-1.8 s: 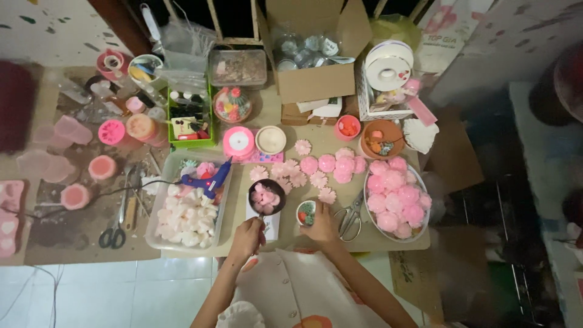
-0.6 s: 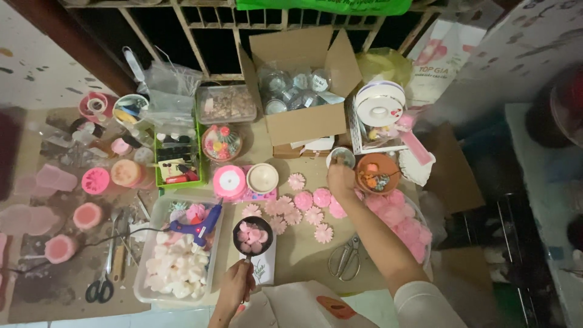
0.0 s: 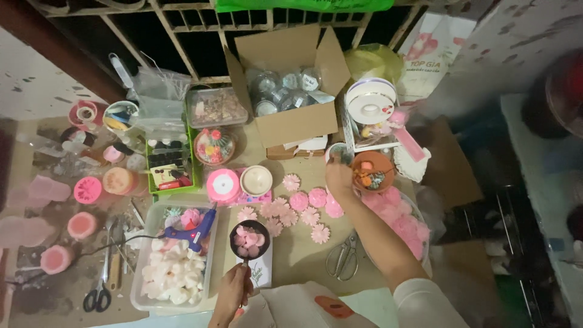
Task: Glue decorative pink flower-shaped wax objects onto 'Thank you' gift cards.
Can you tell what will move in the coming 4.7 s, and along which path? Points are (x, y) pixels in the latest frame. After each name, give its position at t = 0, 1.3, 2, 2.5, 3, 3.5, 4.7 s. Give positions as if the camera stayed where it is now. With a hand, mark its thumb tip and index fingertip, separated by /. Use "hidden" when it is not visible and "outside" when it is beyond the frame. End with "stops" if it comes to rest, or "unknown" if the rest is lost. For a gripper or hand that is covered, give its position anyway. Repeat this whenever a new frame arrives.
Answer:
small black pan of pink wax pieces: (249, 240) (261, 231) (265, 229) (264, 222) (256, 223) (242, 219) (59, 293)
orange handled pot of wax scraps: (373, 170) (442, 207) (367, 174) (369, 175) (366, 173) (362, 166) (362, 166)
left hand: (242, 264)/(250, 279) (251, 255)/(257, 270) (256, 256)/(262, 271) (256, 253)/(262, 264) (249, 253)/(259, 262) (239, 252)/(251, 260) (72, 326)/(95, 323)
right hand: (332, 166)/(334, 160) (440, 232)/(428, 235) (373, 190)/(366, 198) (372, 192)/(369, 197) (370, 187)/(366, 190) (384, 197)/(381, 195) (130, 307)/(132, 313)

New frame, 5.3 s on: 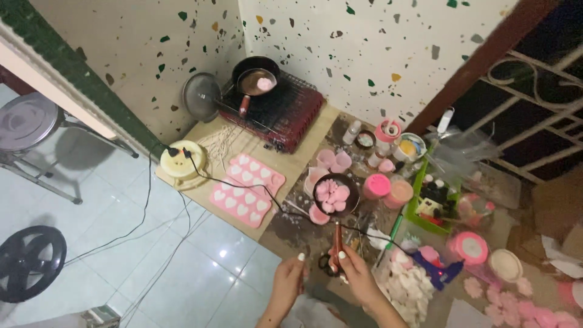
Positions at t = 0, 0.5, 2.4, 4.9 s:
small black pan of pink wax pieces: (335, 194) (330, 154) (312, 96) (352, 124)
left hand: (302, 260)/(306, 274) (302, 194)/(306, 193) (294, 123)/(298, 128) (330, 137)/(332, 136)
right hand: (344, 253)/(333, 254) (326, 205)/(317, 206) (320, 283)/(325, 276) unknown

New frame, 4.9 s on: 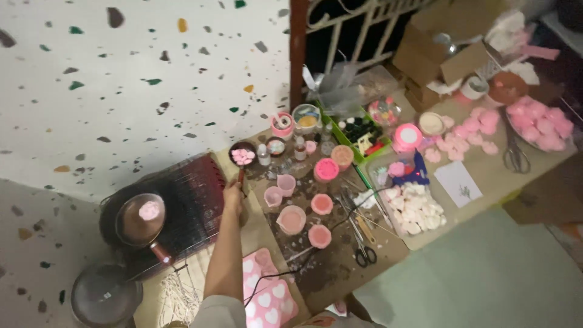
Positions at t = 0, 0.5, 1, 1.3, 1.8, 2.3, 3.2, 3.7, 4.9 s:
pale pink wax flower: (489, 148) (489, 148) (489, 148) (489, 148) (489, 148) (489, 148) (478, 155) (465, 165) (496, 178)
left hand: (240, 181)/(238, 177) (220, 166)/(201, 154) (323, 186)/(305, 168) (552, 247)/(542, 216) (515, 222)/(508, 213) (437, 164)/(422, 156) (448, 180)/(438, 173) (462, 189)/(454, 185) (525, 167)/(520, 163)

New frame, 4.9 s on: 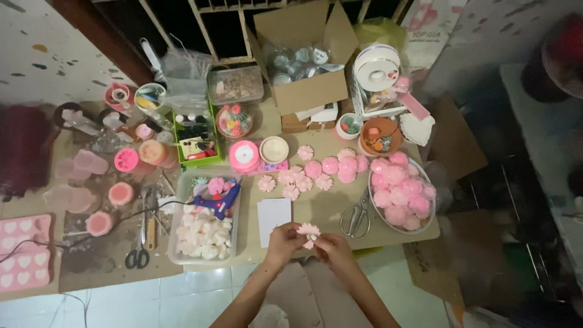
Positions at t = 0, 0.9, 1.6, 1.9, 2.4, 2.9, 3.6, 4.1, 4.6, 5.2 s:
pale pink wax flower: (309, 233) (176, 238) (130, 227) (148, 230) (136, 232) (133, 225) (96, 260) (31, 257) (6, 214) (82, 212)
blue hot glue gun: (220, 202) (220, 202) (222, 201) (218, 198) (222, 193) (188, 190) (113, 212) (101, 243) (96, 245) (38, 285)
left hand: (305, 236)/(306, 230) (179, 238)/(180, 230) (137, 226)/(141, 221) (157, 228)/(161, 222) (144, 230)/(149, 224) (147, 231)/(150, 214) (127, 264)/(128, 245) (62, 255)/(66, 235) (16, 219)/(41, 196) (91, 212)/(117, 197)
right hand: (317, 240)/(314, 244) (252, 227)/(252, 227) (232, 207)/(239, 212) (227, 206)/(228, 209) (228, 203)/(232, 207) (217, 200)/(213, 196) (139, 235)/(140, 200) (143, 253)/(133, 233) (137, 257)/(136, 235) (106, 291)/(108, 277)

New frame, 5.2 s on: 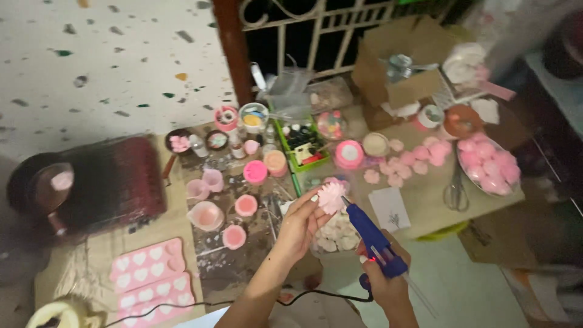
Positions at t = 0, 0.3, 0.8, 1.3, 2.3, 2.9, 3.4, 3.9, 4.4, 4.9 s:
pale pink wax flower: (332, 196) (349, 202) (355, 203) (354, 202) (353, 203) (349, 200) (350, 204) (347, 202) (334, 197) (293, 200)
blue hot glue gun: (375, 243) (390, 250) (391, 249) (381, 254) (383, 259) (386, 264) (388, 258) (385, 261) (381, 258) (346, 249)
left hand: (313, 203)/(323, 189) (332, 202)/(344, 190) (337, 203)/(349, 192) (336, 203)/(347, 192) (335, 204)/(346, 191) (331, 201)/(343, 188) (330, 205)/(341, 193) (327, 203)/(339, 191) (315, 198)/(327, 187) (276, 205)/(287, 194)
right hand: (369, 262)/(365, 251) (378, 265)/(377, 256) (380, 266)/(380, 261) (372, 274)/(374, 265) (371, 274)/(372, 271) (375, 282)/(375, 274) (379, 278)/(374, 265) (373, 278)/(374, 275) (369, 273)/(368, 260) (343, 253)/(340, 255)

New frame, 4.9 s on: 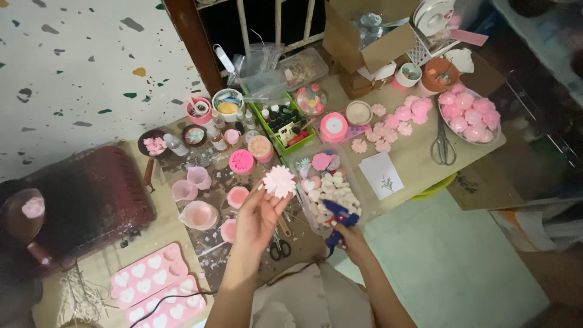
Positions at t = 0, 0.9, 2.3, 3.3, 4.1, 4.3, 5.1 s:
pale pink wax flower: (279, 181) (317, 200) (460, 185) (519, 136) (509, 134) (506, 136) (501, 137)
blue hot glue gun: (340, 220) (328, 232) (323, 222) stops
white Thank you card: (381, 176) (381, 176) (383, 168) (475, 133) (489, 141) (491, 142) (495, 144)
left hand: (262, 190)/(271, 177) (297, 203)/(311, 198) (386, 186)/(365, 180) (447, 160)/(450, 155) (464, 174)/(464, 148) (465, 176)/(467, 149) (466, 179)/(470, 154)
right hand: (337, 224)/(335, 226) (339, 231)/(344, 226) (475, 183)/(458, 181) (566, 135)/(498, 125) (496, 155)/(525, 118) (494, 156)/(523, 118) (493, 160)/(516, 120)

